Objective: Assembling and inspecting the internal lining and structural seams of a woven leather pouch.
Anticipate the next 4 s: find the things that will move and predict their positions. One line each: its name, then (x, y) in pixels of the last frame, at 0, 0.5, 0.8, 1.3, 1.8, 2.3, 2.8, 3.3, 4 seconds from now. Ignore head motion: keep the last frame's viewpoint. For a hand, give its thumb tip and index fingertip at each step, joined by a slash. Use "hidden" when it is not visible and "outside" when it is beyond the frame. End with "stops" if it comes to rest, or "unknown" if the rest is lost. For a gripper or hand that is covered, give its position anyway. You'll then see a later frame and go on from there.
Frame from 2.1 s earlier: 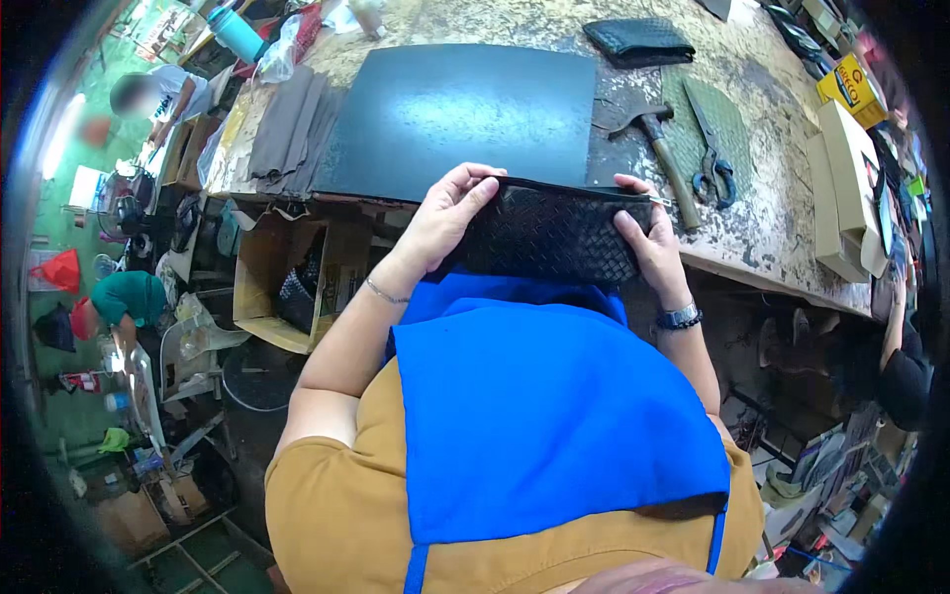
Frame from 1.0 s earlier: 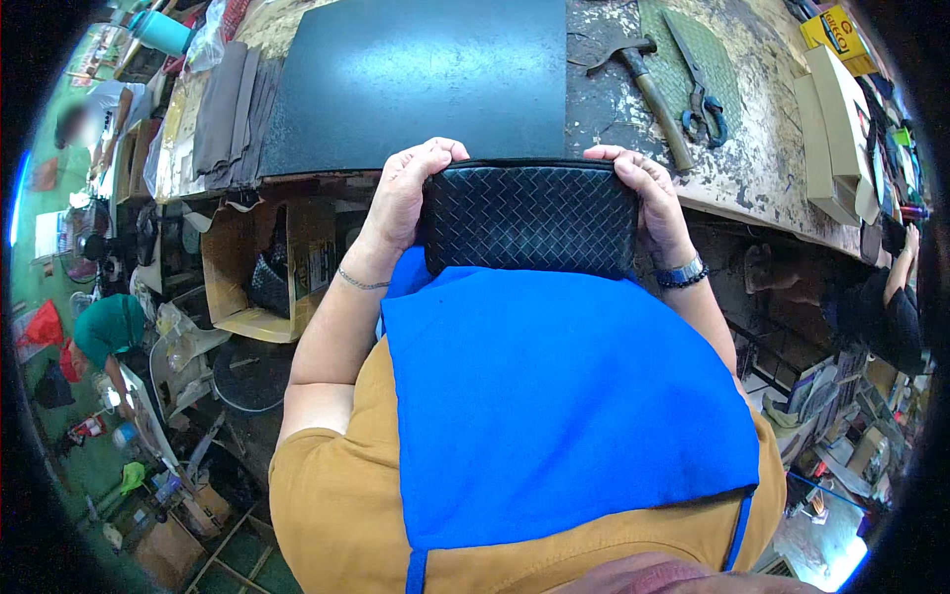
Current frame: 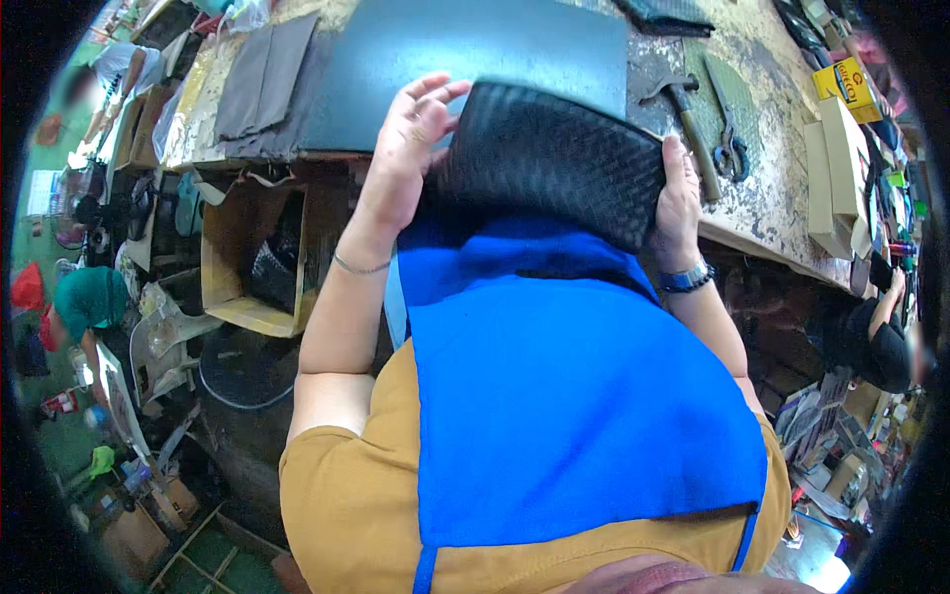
black woven leather pouch: (549, 160) (503, 87) (522, 125) (520, 130) (528, 161) (509, 168) (522, 172) (530, 178) (531, 209)
left hand: (438, 102)/(447, 78) (481, 84)/(483, 74) (504, 110)/(504, 92) (502, 109)/(503, 97) (512, 186)/(503, 165) (490, 200)/(481, 167) (509, 213)/(512, 181) (517, 222)/(521, 187) (520, 188)/(522, 167)
right hand: (667, 137)/(635, 132) (614, 84)/(582, 77) (555, 70)/(544, 71) (566, 91)/(559, 75) (577, 96)/(557, 89) (575, 149)/(561, 142) (578, 154)/(576, 145) (589, 157)/(588, 143) (544, 184)/(541, 149)

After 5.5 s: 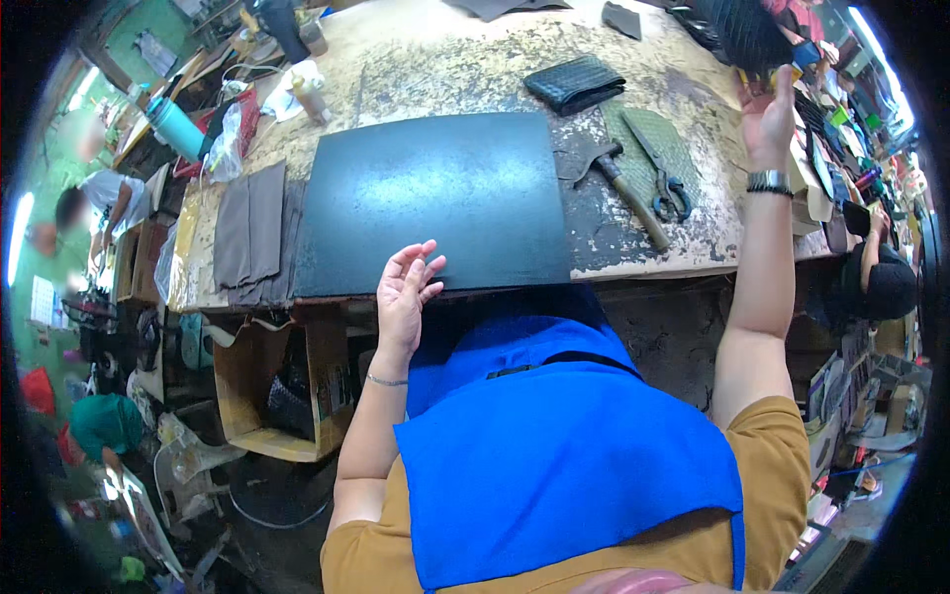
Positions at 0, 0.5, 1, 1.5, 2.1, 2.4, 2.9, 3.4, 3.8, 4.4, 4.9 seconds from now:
black woven leather pouch: (574, 83) (574, 83) (574, 83) (568, 82) (422, 193) (428, 205) stops
brown fabric lining: (233, 230) (233, 230) (233, 230) (233, 230) (233, 230) (233, 230) (233, 230) (237, 228) (227, 237) (144, 283) (221, 231)
left hand: (417, 259)/(420, 246) (419, 270)/(424, 258) (403, 260)/(406, 253) (362, 242)/(355, 240) (362, 233)/(349, 223) (297, 241)/(287, 234) (236, 256)/(233, 261) (224, 235)/(223, 240) (205, 248)/(206, 255) (106, 232)/(108, 238) (157, 183)/(176, 172)
right hand: (785, 67)/(766, 55) (535, 218)/(535, 193) (552, 208)/(548, 186) (549, 98)/(584, 88) (470, 203)/(465, 172) (515, 254)/(507, 209) (734, 185)/(668, 129) (319, 293)/(319, 280) (279, 307)/(273, 257) (254, 275)/(270, 230) (332, 197)/(263, 273)

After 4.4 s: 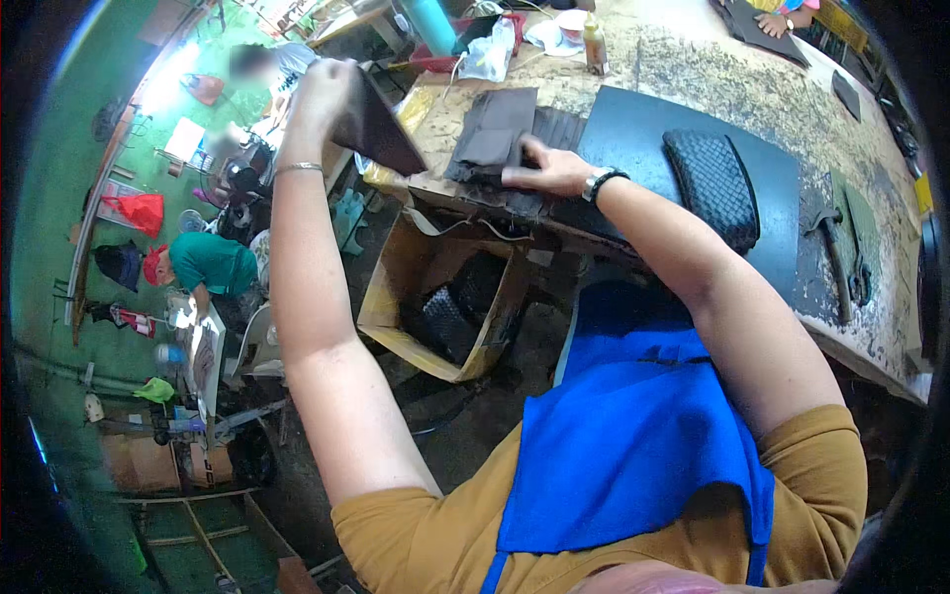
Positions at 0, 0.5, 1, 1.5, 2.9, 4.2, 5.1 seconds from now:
black woven leather pouch: (712, 186) (712, 186) (712, 186) (712, 186) (711, 179) (714, 209) (707, 236)
brown fabric lining: (374, 126) (583, 104) (739, 267) (744, 258) (845, 225) (809, 191) (809, 191)
left hand: (348, 60)/(342, 70) (524, 21)/(524, 28) (706, 267)/(697, 251) (710, 275)/(703, 273) (675, 153)/(677, 109) (685, 145)/(690, 146) (695, 186)/(700, 168)
right hand: (506, 172)/(525, 141) (679, 140)/(580, 168) (718, 270)/(731, 286) (707, 301)/(721, 299) (851, 171)/(846, 147) (723, 175)/(718, 136) (720, 188)/(719, 166)

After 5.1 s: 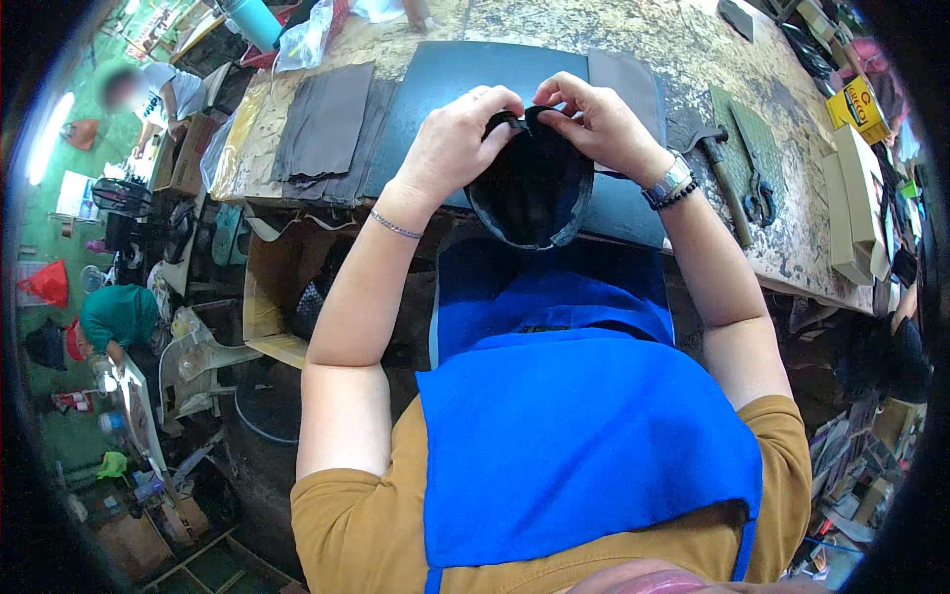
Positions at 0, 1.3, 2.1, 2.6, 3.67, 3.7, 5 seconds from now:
black woven leather pouch: (530, 181) (527, 184) (528, 184) (493, 155) (515, 179) (514, 182) (528, 177)
brown fabric lining: (629, 92) (629, 92) (629, 92) (629, 92) (557, 81) (546, 83) (512, 140)
left hand: (511, 129)/(513, 107) (507, 148)/(493, 104) (501, 138)/(497, 93) (456, 64)/(471, 43) (477, 84)/(476, 78) (478, 85)/(480, 76) (525, 133)/(489, 129)
right hand: (545, 123)/(541, 99) (533, 133)/(520, 126) (510, 127)/(513, 117) (508, 256)/(506, 221) outside outside (519, 143)/(524, 142)

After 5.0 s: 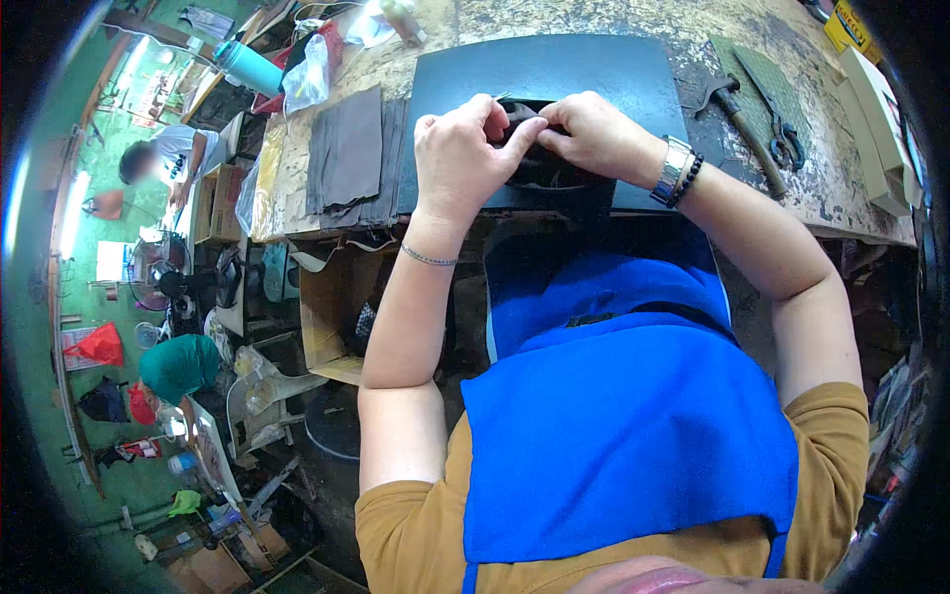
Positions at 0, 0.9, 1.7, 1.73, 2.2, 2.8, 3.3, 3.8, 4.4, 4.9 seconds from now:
black woven leather pouch: (552, 166) (548, 165) (548, 180) (548, 180) (548, 175) (547, 176) (552, 186) (552, 156) (564, 149) (574, 173)
brown fabric lining: (525, 134) (536, 152) (545, 177) (545, 177) (543, 172) (543, 173) (547, 187) (548, 153) (564, 149) (577, 173)
left hand: (537, 125)/(502, 128) (507, 141)/(500, 148) (503, 162)/(499, 163) (502, 159)/(497, 160) (494, 149)/(488, 148) (488, 146)/(480, 158) (493, 149)/(483, 159) (497, 102)/(478, 85) (505, 120)/(507, 98) (569, 164)/(561, 132)
right hand: (535, 135)/(541, 133) (538, 126)/(531, 115) (520, 133)/(530, 125) (520, 133)/(531, 124) (522, 129)/(533, 122) (515, 130)/(530, 123) (521, 135)/(521, 125) (559, 79)/(555, 61) (591, 202)/(596, 193) (579, 112)/(566, 103)

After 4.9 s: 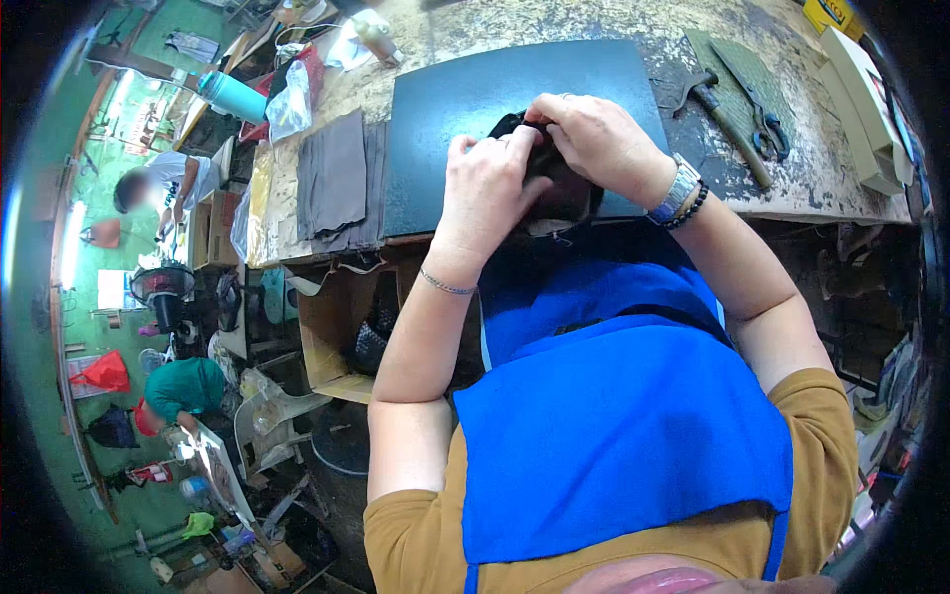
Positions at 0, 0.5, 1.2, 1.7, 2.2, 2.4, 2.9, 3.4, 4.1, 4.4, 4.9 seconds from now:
black woven leather pouch: (552, 186) (544, 183) (540, 184) (536, 182) (533, 182) (533, 183) (533, 184) (535, 184) (531, 180) (527, 198) (549, 170)
brown fabric lining: (555, 186) (547, 183) (541, 181) (539, 179) (533, 178) (532, 178) (532, 181) (534, 181) (531, 176) (529, 195) (549, 167)
left hand: (547, 177)/(537, 146) (497, 176)/(501, 188) (506, 162)/(508, 155) (504, 165)/(500, 160) (500, 152)/(490, 153) (498, 146)/(488, 153) (498, 146)/(488, 150) (509, 133)/(507, 134) (510, 134)/(500, 133) (525, 127)/(516, 126) (523, 123)/(510, 103)
right hand: (553, 125)/(540, 117) (557, 147)/(540, 122) (545, 150)/(542, 140) (541, 141)/(545, 135) (528, 135)/(533, 129) (527, 135)/(534, 130) (523, 131)/(534, 126) (526, 131)/(532, 125) (539, 120)/(549, 118) (552, 133)/(562, 129) (565, 120)/(553, 100)

